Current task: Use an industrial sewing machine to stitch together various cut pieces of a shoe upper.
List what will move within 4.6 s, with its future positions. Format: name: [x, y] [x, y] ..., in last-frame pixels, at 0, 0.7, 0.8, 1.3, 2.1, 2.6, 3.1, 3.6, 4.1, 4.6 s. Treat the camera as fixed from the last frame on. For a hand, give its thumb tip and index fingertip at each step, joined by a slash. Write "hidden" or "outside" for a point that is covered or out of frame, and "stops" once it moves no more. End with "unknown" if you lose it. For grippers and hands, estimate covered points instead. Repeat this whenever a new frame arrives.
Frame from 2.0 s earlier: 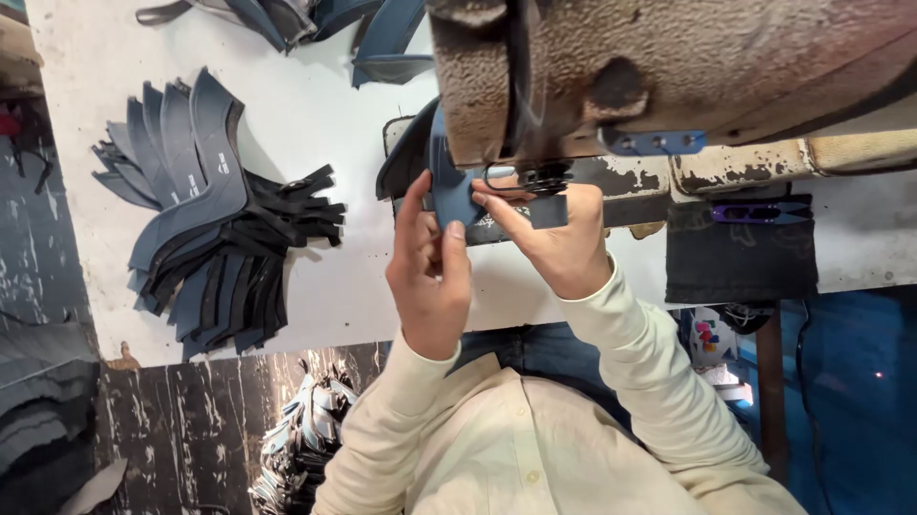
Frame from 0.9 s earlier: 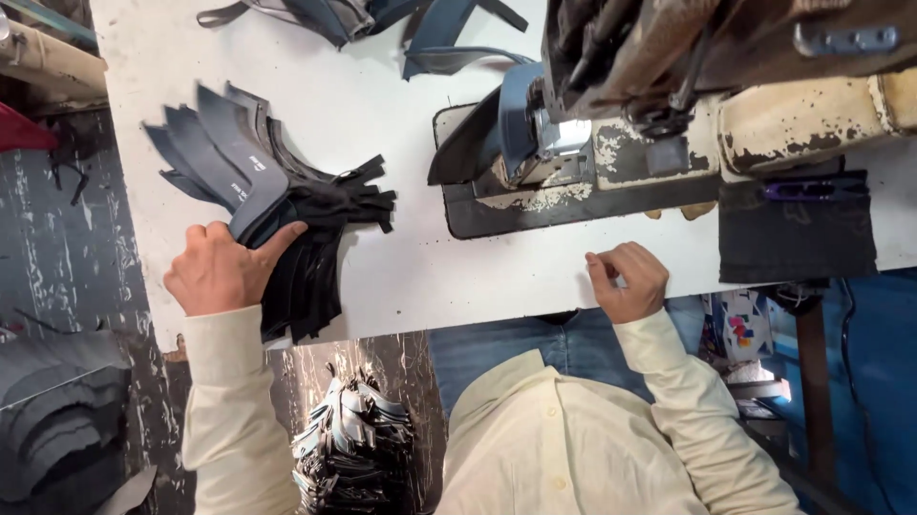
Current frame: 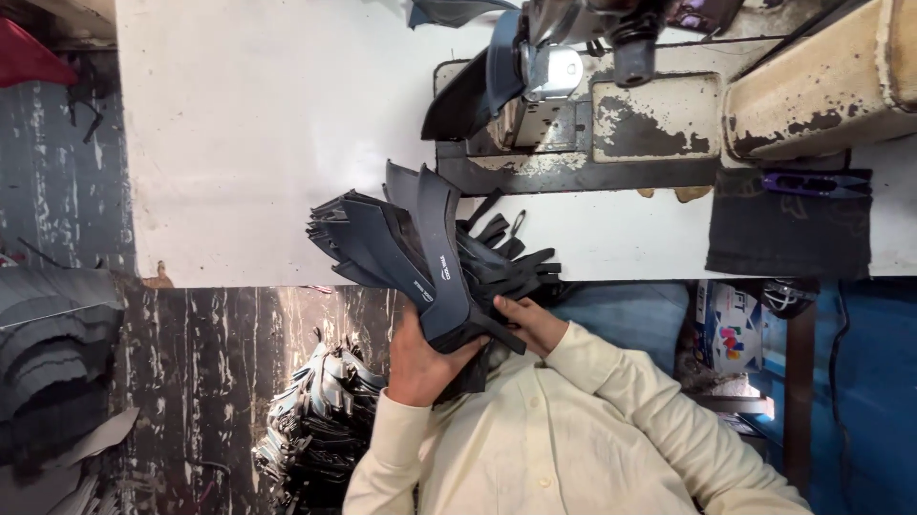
stack of blue shoe upper pieces: [437, 279] [648, 194] [648, 202] [695, 168] [715, 145] [710, 137] stops
blue shoe upper piece: hidden hidden hidden hidden hidden [630, 205] [559, 167] [559, 152] [543, 144] [530, 109]
left hand: [484, 341]/[433, 288] [647, 266]/[600, 168] [661, 258]/[596, 174] [665, 221]/[632, 192] [701, 244]/[672, 169] [608, 235]/[587, 168] [538, 137]/[516, 81] [535, 106]/[516, 50] [527, 121]/[514, 63] [515, 137]/[503, 76]
right hand: [501, 307]/[481, 301] [702, 270]/[687, 273] [695, 254]/[684, 264] [750, 193]/[747, 190] [676, 129]/[703, 79] [627, 256]/[654, 201] [565, 124]/[564, 97] [560, 101]/[565, 85] [557, 100]/[556, 80] [559, 98]/[556, 78]

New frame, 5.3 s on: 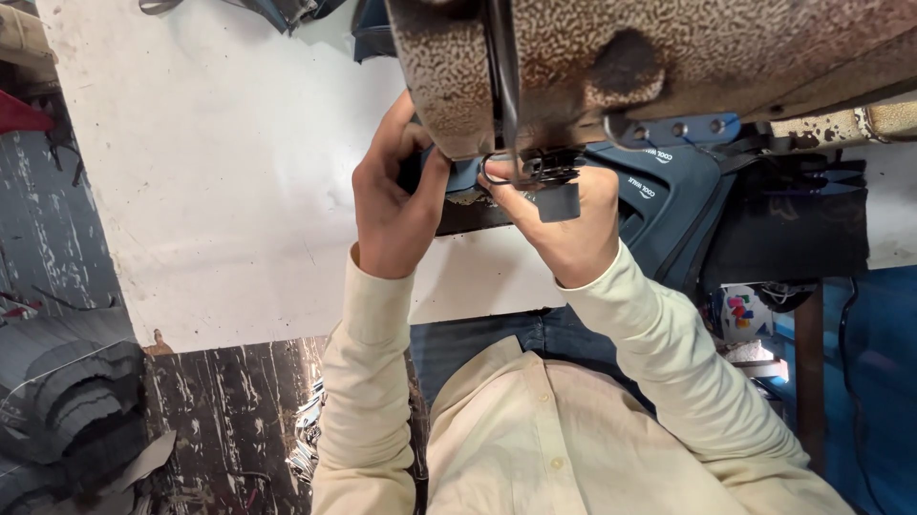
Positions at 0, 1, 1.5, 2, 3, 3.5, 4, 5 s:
blue shoe upper piece: [456, 172] [409, 114] [410, 115] [440, 128] [463, 182] [471, 201] [446, 180] [449, 128]
left hand: [448, 145]/[426, 80] [455, 160]/[446, 126] [457, 157]/[454, 126] [476, 139]/[489, 89] [467, 192]/[452, 150] [482, 253]/[437, 197] [448, 190]/[430, 141] [485, 238]/[450, 185]
right hand: [497, 186]/[493, 161] [837, 176]/[835, 150] unknown

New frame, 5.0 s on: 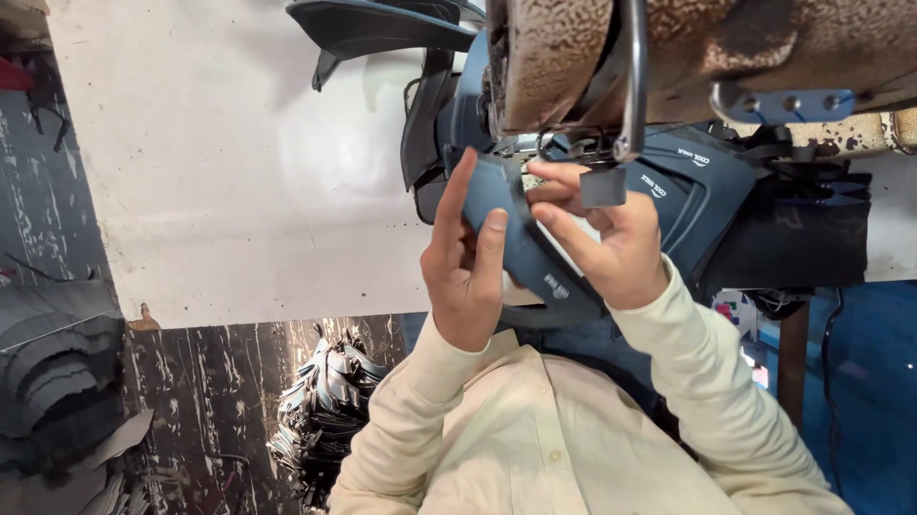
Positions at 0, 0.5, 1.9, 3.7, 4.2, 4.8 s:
blue shoe upper piece: [527, 257] [522, 223] [492, 153] [462, 53] [469, 109] [501, 153]
left hand: [497, 219]/[464, 161] [485, 165]/[468, 106] [468, 133]/[450, 65] [482, 131]/[484, 86] [485, 128]/[498, 98] [495, 175]/[482, 129]
right hand: [539, 218]/[538, 165] [522, 168]/[519, 144] [519, 162]/[521, 144] [900, 298]/[890, 288] [868, 315]/[863, 302] [535, 176]/[535, 149]

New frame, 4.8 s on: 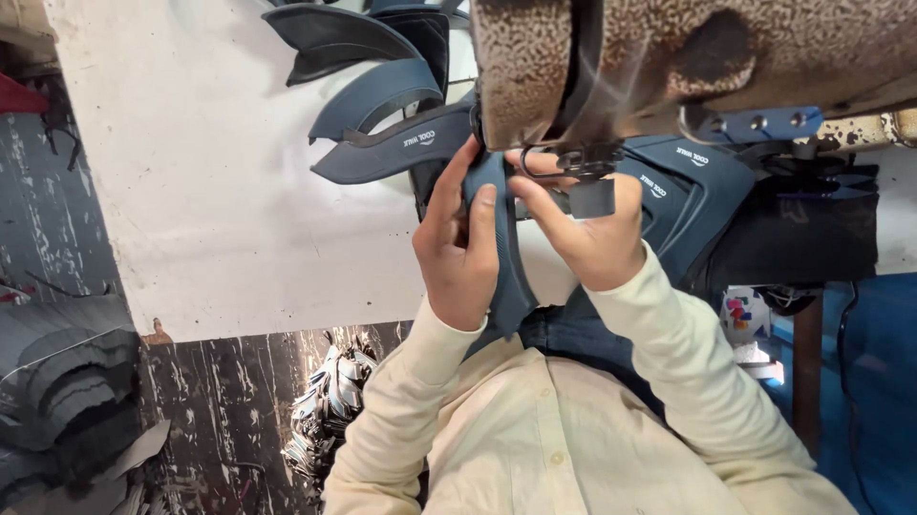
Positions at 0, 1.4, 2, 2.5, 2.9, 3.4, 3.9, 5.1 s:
blue shoe upper piece: [484, 172] [471, 154] [464, 141] [464, 141] [464, 141] [464, 141] [464, 141] hidden
blue shoe upper piece: hidden hidden [713, 155] [550, 274] [514, 271] [519, 257] [512, 237] [480, 196]
left hand: [486, 187]/[472, 142] [453, 158]/[452, 123] [473, 243]/[469, 219] [524, 272]/[519, 243] [486, 251]/[472, 201] [483, 214]/[456, 161] [490, 204]/[453, 142] [465, 223]/[445, 164]
right hand: [526, 186]/[525, 160] [651, 165]/[672, 138] [686, 164]/[709, 115] [566, 307]/[583, 266] [530, 242]/[529, 190] [513, 194]/[507, 170] [509, 180]/[518, 167] [510, 181]/[511, 161]

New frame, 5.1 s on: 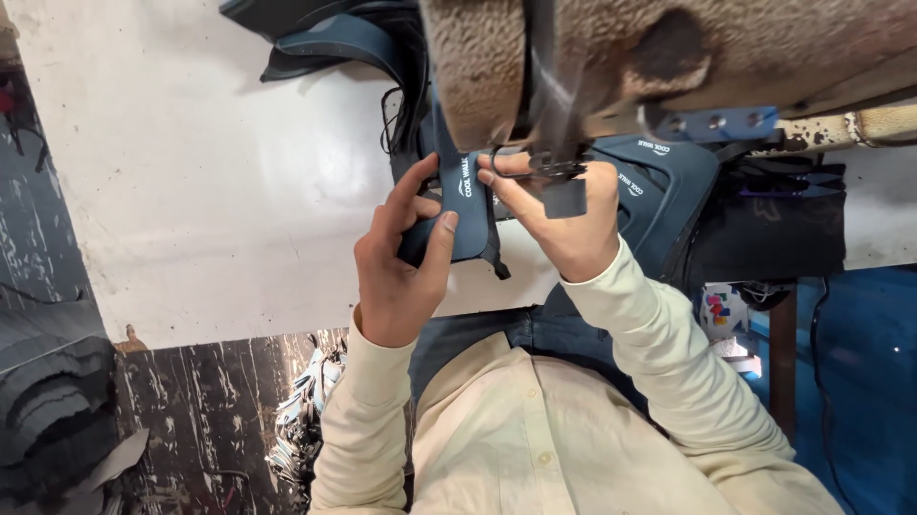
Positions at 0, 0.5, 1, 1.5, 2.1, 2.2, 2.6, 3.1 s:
blue shoe upper piece: [464, 193] [467, 192] [466, 189] [467, 188] [467, 189] [466, 189] [469, 188] [458, 174]
left hand: [450, 221]/[429, 161] [452, 217]/[432, 155] [451, 213]/[433, 153] [452, 213]/[434, 153] [450, 213]/[432, 153] [449, 213]/[431, 153] [453, 211]/[430, 148] [445, 196]/[426, 132]
right hand: [495, 179]/[496, 158] [503, 179]/[506, 167] [620, 160]/[610, 191] [613, 180]/[612, 203] [585, 214]/[603, 228] [587, 216]/[600, 225] [544, 210]/[538, 184] [494, 178]/[497, 162]

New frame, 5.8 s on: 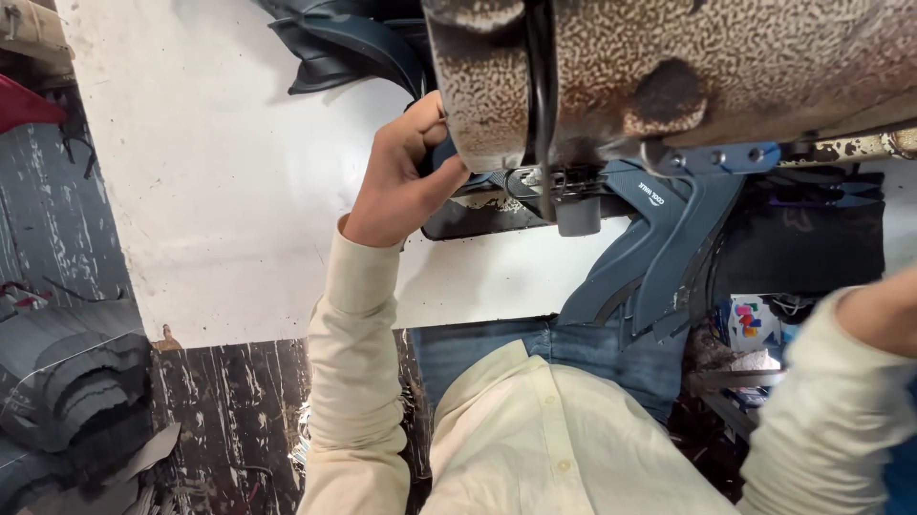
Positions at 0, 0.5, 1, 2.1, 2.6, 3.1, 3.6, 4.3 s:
blue shoe upper piece: [443, 150] [456, 175] [486, 231] [491, 176] [453, 135] stops
blue shoe upper piece: hidden hidden hidden [725, 167] [518, 270] [519, 263] [507, 247] [483, 215]
left hand: [474, 153]/[485, 112] [477, 172]/[475, 154] [475, 188]/[465, 148] [463, 177]/[462, 153] [500, 252]/[460, 194] [483, 200]/[432, 145] [507, 271]/[455, 210] [471, 238]/[450, 181]

